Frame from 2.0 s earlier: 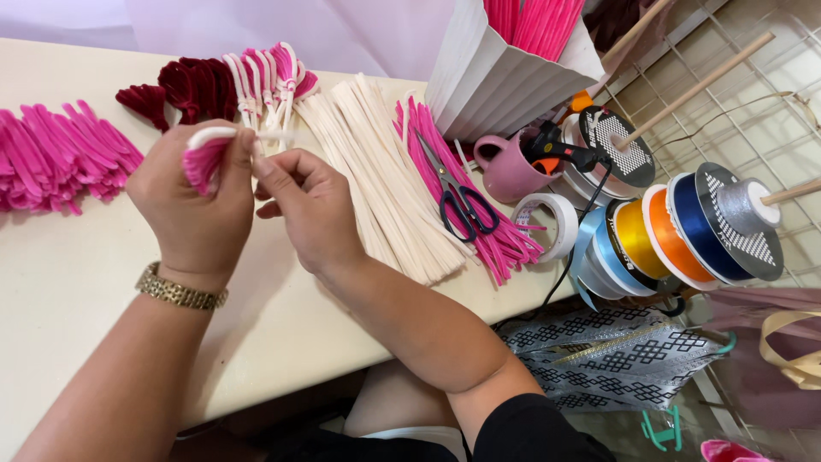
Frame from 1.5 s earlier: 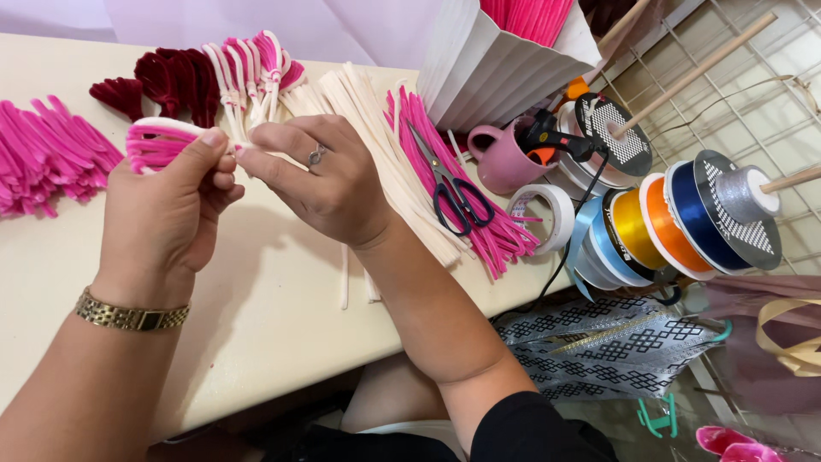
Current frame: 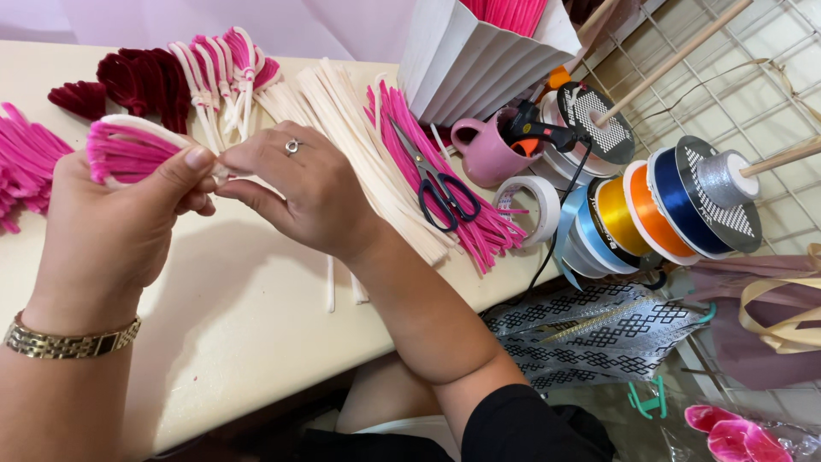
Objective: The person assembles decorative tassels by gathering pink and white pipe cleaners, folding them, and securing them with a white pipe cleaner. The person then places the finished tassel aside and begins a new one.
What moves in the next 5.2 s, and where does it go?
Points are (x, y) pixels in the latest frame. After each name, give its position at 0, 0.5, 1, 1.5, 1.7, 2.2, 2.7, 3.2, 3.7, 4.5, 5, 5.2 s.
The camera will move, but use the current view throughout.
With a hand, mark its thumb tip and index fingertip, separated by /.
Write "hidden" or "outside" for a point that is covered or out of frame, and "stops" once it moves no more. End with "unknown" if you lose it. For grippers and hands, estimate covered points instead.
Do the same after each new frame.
pink and white pipe cleaner tassel: (139, 150) (166, 136) (239, 136) (259, 161) (258, 162) (261, 165) (257, 148) (252, 144) (262, 152) (258, 163) (258, 167) (246, 159)
left hand: (206, 150)/(202, 161) (234, 181)/(224, 156) (240, 175)/(257, 199) (237, 182)/(249, 230) (235, 179)/(250, 228) (246, 175)/(251, 219) (239, 161)/(247, 205) (227, 166)/(245, 197) (252, 182)/(231, 226) (252, 189)/(253, 213) (247, 195)/(248, 204) (246, 179)/(246, 196)
right hand: (222, 186)/(227, 164) (236, 164)/(233, 165) (241, 147)/(232, 121) (252, 132)/(236, 127) (255, 136)/(240, 123) (252, 132)/(247, 122) (260, 123)/(253, 126) (267, 147)/(267, 144) (279, 152)/(271, 153) (266, 169)/(254, 157) (265, 180)/(251, 161) (258, 166)/(252, 149)

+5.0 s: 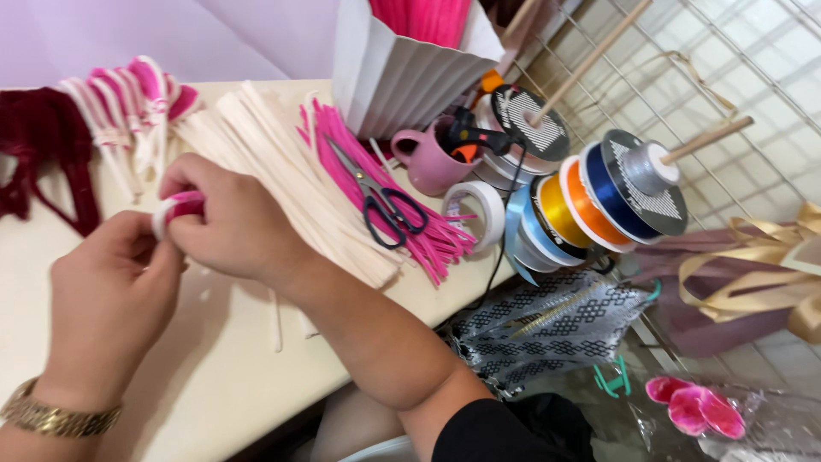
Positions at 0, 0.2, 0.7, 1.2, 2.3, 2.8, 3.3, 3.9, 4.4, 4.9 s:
pink and white pipe cleaner tassel: (180, 209) (164, 203) (176, 209) (185, 205) (202, 204) (208, 207) (201, 209) (192, 195) (193, 196) (185, 189)
left hand: (172, 240)/(174, 249) (168, 223)/(172, 240) (185, 225)/(196, 241) (191, 225)/(207, 256) (167, 225)/(208, 258) (188, 236)/(215, 275) (194, 230)/(209, 273) (181, 228)/(194, 273) (188, 227)/(211, 259) (167, 219)/(205, 212)
right hand: (188, 224)/(168, 205) (176, 211)/(168, 192) (176, 188)/(169, 170) (169, 188)/(169, 184) (186, 163)/(165, 179) (187, 166)/(169, 183) (179, 183)/(154, 189) (235, 138)/(194, 146) (207, 151)/(173, 147) (198, 186)/(177, 153)

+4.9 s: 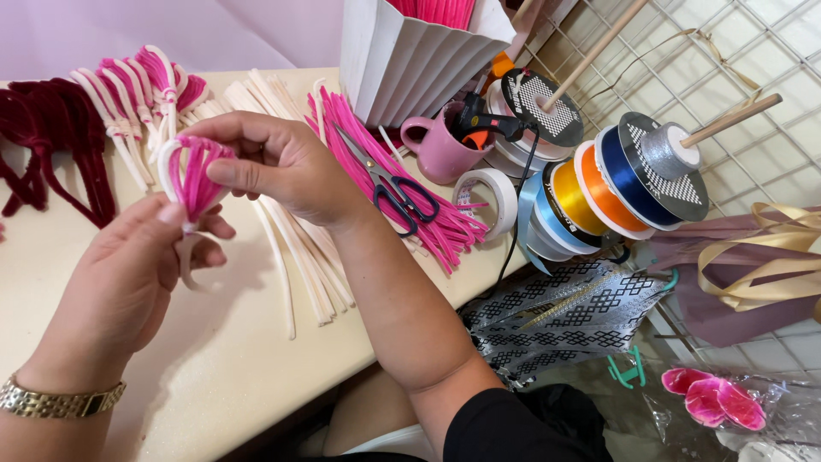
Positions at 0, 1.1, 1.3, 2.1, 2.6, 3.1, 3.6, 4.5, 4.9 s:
pink and white pipe cleaner tassel: (195, 176) (186, 201) (192, 201) (193, 211) (196, 217) (194, 216) (194, 222) (189, 212) (187, 223)
left hand: (178, 206)/(215, 200) (194, 216)/(195, 218) (187, 204)/(183, 204) (178, 218)/(173, 219) (168, 210)/(158, 209) (162, 211)/(162, 217) (163, 218)/(163, 216) (169, 201)/(141, 195) (178, 207)/(158, 196)
right hand: (208, 171)/(186, 138) (192, 202)/(159, 171) (193, 196)/(174, 174) (191, 212)/(168, 199) (183, 200)/(174, 193) (181, 205)/(184, 194) (175, 211)/(174, 195) (195, 188)/(172, 167) (187, 202)/(178, 185)

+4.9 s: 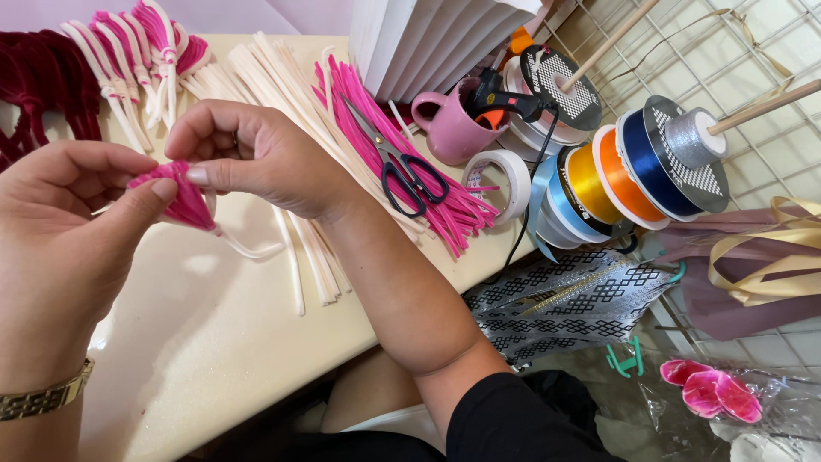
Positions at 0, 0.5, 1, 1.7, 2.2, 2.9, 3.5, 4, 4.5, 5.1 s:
pink and white pipe cleaner tassel: (185, 198) (183, 205) (177, 202) (176, 201) (173, 197) (130, 175) (96, 150) (124, 172) (88, 129) (192, 173)
left hand: (175, 179)/(154, 166) (166, 192)/(156, 176) (168, 188)/(146, 179) (152, 176)/(145, 179) (154, 173)/(140, 168) (86, 144)/(69, 135) (121, 141)/(161, 150) (117, 141)/(148, 184) (115, 141)/(174, 165) (218, 192)/(238, 221)
right hand: (184, 175)/(175, 156) (179, 185)/(169, 171) (176, 187)/(165, 173) (167, 188)/(160, 173) (173, 177)/(166, 164) (156, 218)/(130, 199) (141, 183)/(173, 204) (149, 207)/(179, 233) (174, 166)/(182, 178) (159, 153)/(132, 144)

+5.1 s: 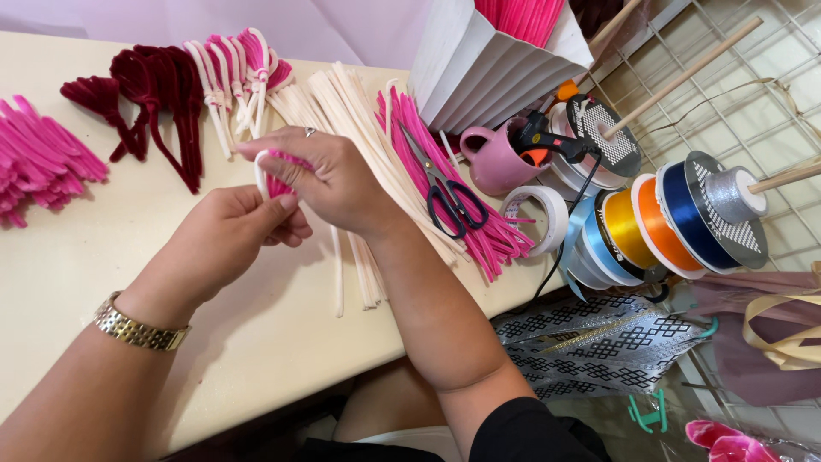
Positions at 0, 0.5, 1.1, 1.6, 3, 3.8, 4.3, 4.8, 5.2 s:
pink and white pipe cleaner tassel: (278, 177) (283, 169) (294, 174) (297, 174) (285, 153) (284, 176) (275, 188) (278, 194) (285, 184)
left hand: (294, 196)/(305, 223) (285, 185)/(297, 222) (286, 186)/(294, 226) (282, 185)/(293, 225) (268, 175)/(283, 214) (269, 171)/(271, 190) (248, 179)/(248, 186) (257, 188)/(238, 196) (289, 201)/(296, 216)
right hand: (260, 158)/(239, 148) (275, 149)/(233, 142) (291, 132)/(271, 155) (297, 125)/(284, 154) (329, 112)/(252, 106) (258, 152)/(237, 151) (260, 168)/(253, 156) (264, 180)/(259, 176) (266, 168)/(264, 154)

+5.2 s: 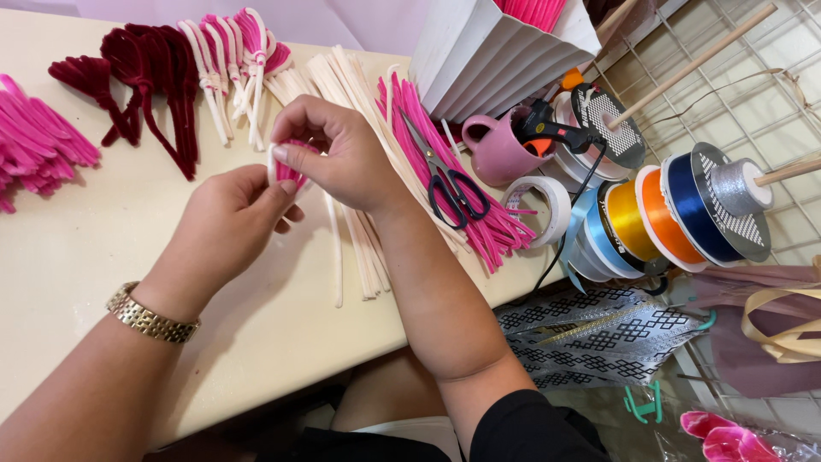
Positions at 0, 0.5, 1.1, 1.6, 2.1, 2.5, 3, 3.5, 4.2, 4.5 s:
pink and white pipe cleaner tassel: (289, 169) (292, 181) (283, 152) (279, 154) (278, 154) (282, 159) (289, 162) (287, 160) (271, 140) (276, 141)
left hand: (292, 187)/(299, 203) (305, 192)/(309, 207) (293, 174)/(303, 192) (289, 174)/(296, 192) (287, 173)/(296, 186) (291, 174)/(300, 188) (298, 182)/(307, 197) (300, 182)/(307, 195) (279, 167)/(288, 175) (290, 168)/(297, 178)
right hand: (270, 153)/(268, 138) (260, 160)/(246, 149) (318, 108)/(289, 115) (291, 134)/(303, 145) (288, 138)/(305, 144) (271, 138)/(271, 144) (274, 136)/(278, 142) (266, 138)/(258, 135) (267, 121)/(273, 153) (266, 122)/(253, 121)

